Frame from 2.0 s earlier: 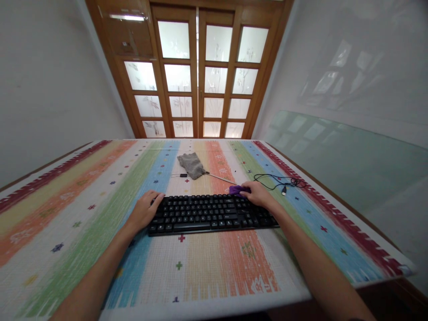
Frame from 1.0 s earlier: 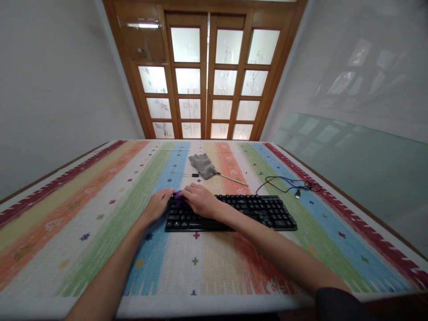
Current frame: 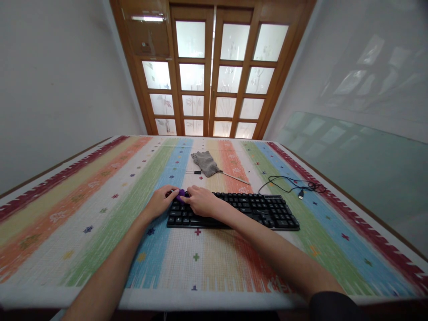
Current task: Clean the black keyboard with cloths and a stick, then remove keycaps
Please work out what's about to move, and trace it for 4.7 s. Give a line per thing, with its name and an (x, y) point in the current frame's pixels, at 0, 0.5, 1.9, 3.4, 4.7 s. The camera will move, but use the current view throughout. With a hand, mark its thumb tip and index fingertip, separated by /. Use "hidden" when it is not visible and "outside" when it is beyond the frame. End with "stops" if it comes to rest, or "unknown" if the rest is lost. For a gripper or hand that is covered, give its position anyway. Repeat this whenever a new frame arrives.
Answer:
purple cloth: (182, 193) (182, 196) (185, 197) (191, 195) (228, 195)
right hand: (188, 202)/(179, 199) (191, 201)/(184, 199) (192, 198)/(185, 194) (199, 203)/(189, 199) (235, 201)/(228, 202)

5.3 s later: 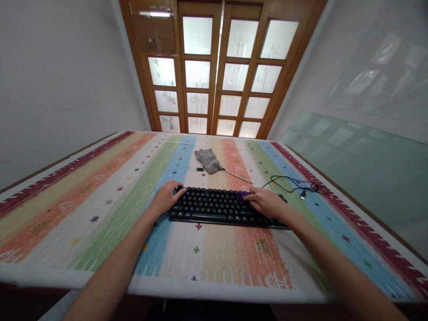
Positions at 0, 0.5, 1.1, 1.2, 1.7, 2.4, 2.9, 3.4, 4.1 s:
purple cloth: (243, 195) (252, 196) (247, 195) (248, 196) (244, 198) (250, 207) (252, 216) (198, 218) (193, 218)
left hand: (185, 189)/(183, 189) (185, 189)/(183, 189) (185, 189)/(183, 189) (186, 191)/(184, 189) (204, 230)/(199, 207) (200, 227)/(199, 206) (198, 228)/(198, 208) (182, 220)/(175, 202) (183, 223)/(182, 206)
right hand: (250, 201)/(244, 203) (258, 202)/(250, 201) (249, 204)/(244, 200) (247, 204)/(243, 201) (253, 207)/(239, 204) (255, 219)/(244, 221) (250, 230)/(239, 230) (195, 198)/(183, 193) (187, 202)/(182, 202)

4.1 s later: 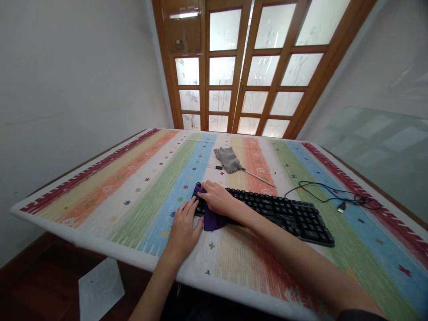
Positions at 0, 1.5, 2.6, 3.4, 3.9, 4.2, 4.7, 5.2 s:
purple cloth: (209, 214) (246, 221) (260, 232) (201, 196) (223, 220) (236, 220) (257, 222) (273, 226)
right hand: (205, 198)/(200, 197) (254, 205)/(242, 206) (265, 211)/(249, 204) (200, 207)/(192, 202) (217, 209)/(204, 205) (236, 209)/(221, 208) (265, 216)/(246, 213) (288, 222)/(264, 217)

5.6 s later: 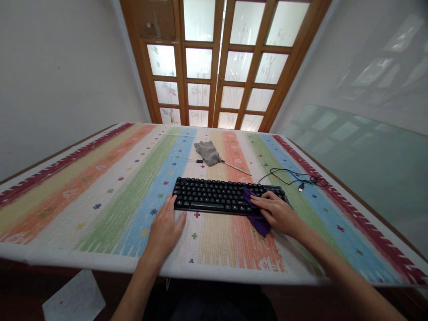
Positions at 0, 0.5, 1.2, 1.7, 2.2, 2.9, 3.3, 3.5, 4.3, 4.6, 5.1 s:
purple cloth: (257, 215) (236, 206) (176, 195) (195, 197) (227, 197) (256, 199) (257, 223) (231, 204) (176, 194) (181, 200) (207, 199)
right hand: (263, 207)/(247, 201) (225, 192)/(216, 187) (179, 205)/(174, 206) (207, 206)/(192, 207) (243, 210)/(223, 207) (269, 215)/(251, 209) (249, 201)/(242, 195) (228, 191)/(223, 186) (175, 213)/(171, 211) (188, 215)/(181, 211) (221, 215)/(206, 211)

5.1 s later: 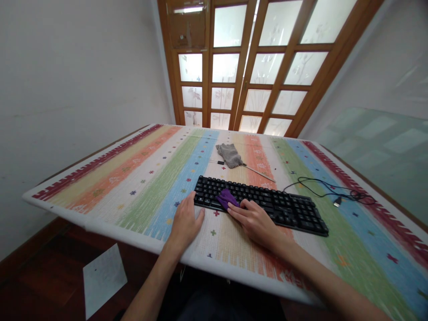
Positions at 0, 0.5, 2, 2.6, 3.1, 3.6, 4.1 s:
purple cloth: (227, 199) (241, 205) (297, 221) (278, 195) (281, 198) (274, 198) (274, 200)
right hand: (241, 217)/(226, 210) (259, 222)/(244, 217) (304, 208)/(289, 201) (276, 205)/(268, 199) (280, 210)/(270, 204) (279, 205)/(271, 199) (280, 206)/(273, 203)

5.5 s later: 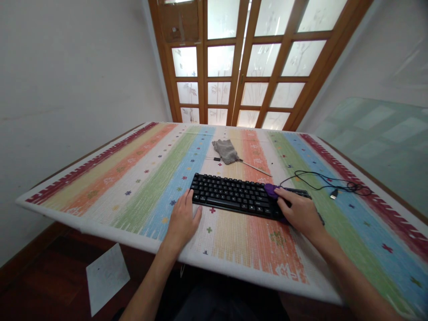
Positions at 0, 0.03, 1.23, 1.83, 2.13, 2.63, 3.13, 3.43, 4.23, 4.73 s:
purple cloth: (271, 190) (270, 190) (281, 204) (280, 204) (279, 202) (281, 203) (283, 205) (277, 205) (280, 204) (287, 210)
right hand: (281, 198)/(273, 191) (279, 199)/(271, 191) (282, 226)/(272, 204) (296, 227)/(279, 213) (295, 220)/(280, 210) (293, 227)/(274, 204) (289, 227)/(277, 203) (294, 227)/(276, 209) (295, 228)/(275, 208) (292, 231)/(278, 216)

